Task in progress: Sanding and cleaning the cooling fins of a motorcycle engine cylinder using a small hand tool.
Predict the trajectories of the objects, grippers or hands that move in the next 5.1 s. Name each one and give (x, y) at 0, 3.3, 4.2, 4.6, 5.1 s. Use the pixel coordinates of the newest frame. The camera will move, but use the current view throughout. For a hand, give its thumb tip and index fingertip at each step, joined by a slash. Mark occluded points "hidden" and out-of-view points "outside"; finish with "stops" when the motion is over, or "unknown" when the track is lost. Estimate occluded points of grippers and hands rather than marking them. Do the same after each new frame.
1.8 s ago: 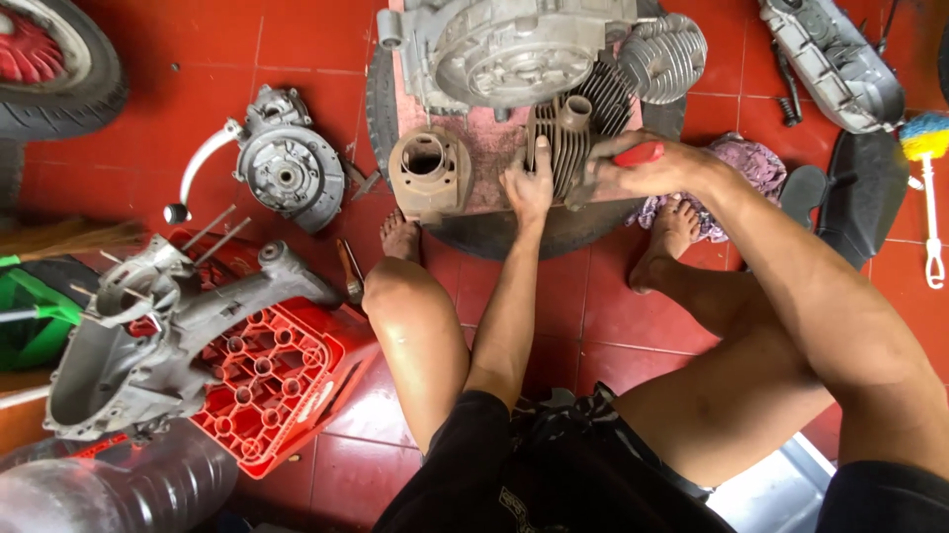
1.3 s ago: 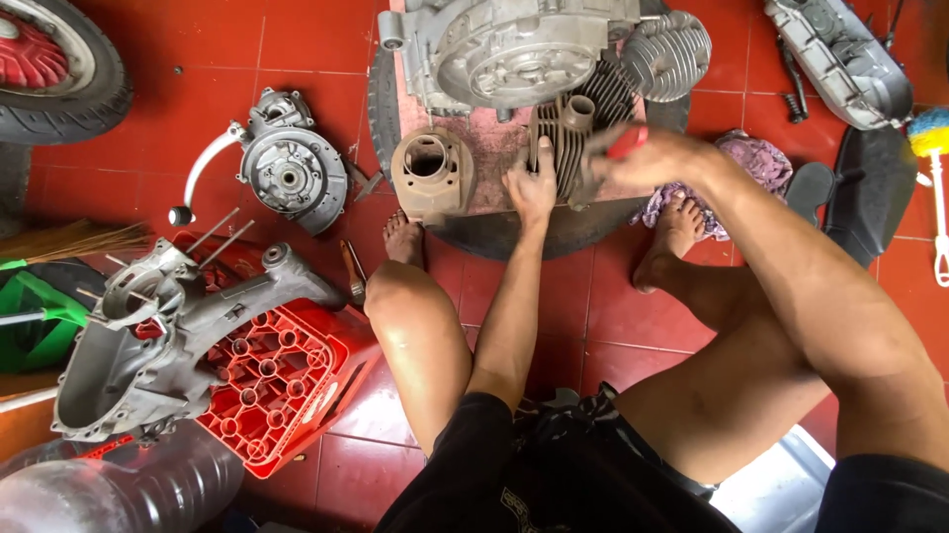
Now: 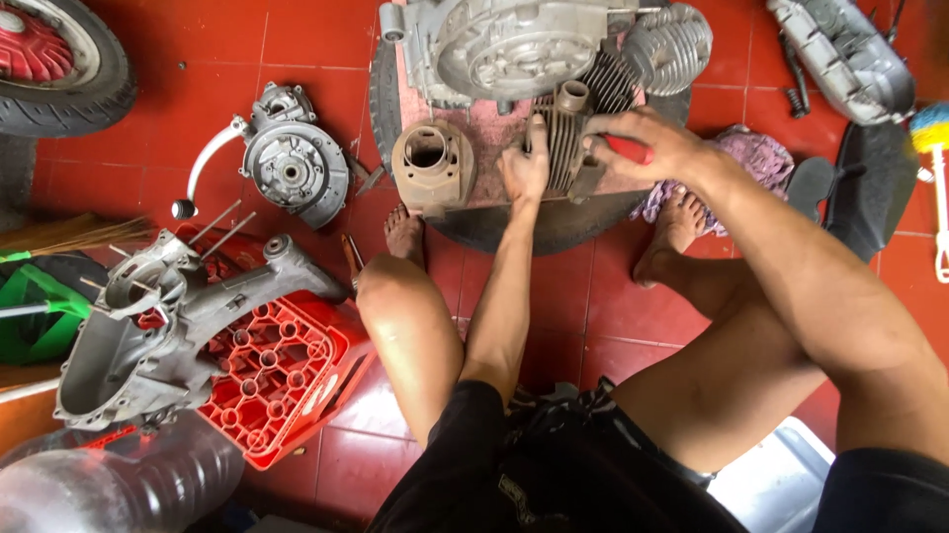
red-handled hand tool: (621, 148) (596, 125) (554, 108) (568, 125) (564, 131)
brownish finned engine cylinder with port stub: (564, 139) (564, 153) (564, 160) stops
left hand: (539, 125)/(528, 140) (526, 127)/(544, 143) (519, 138)/(526, 141) (511, 145)/(518, 138) (510, 147)/(515, 138)
right hand: (600, 161)/(588, 133) (575, 137)/(573, 149) (509, 127)/(544, 145) (532, 132)/(544, 152) (529, 135)/(542, 156)

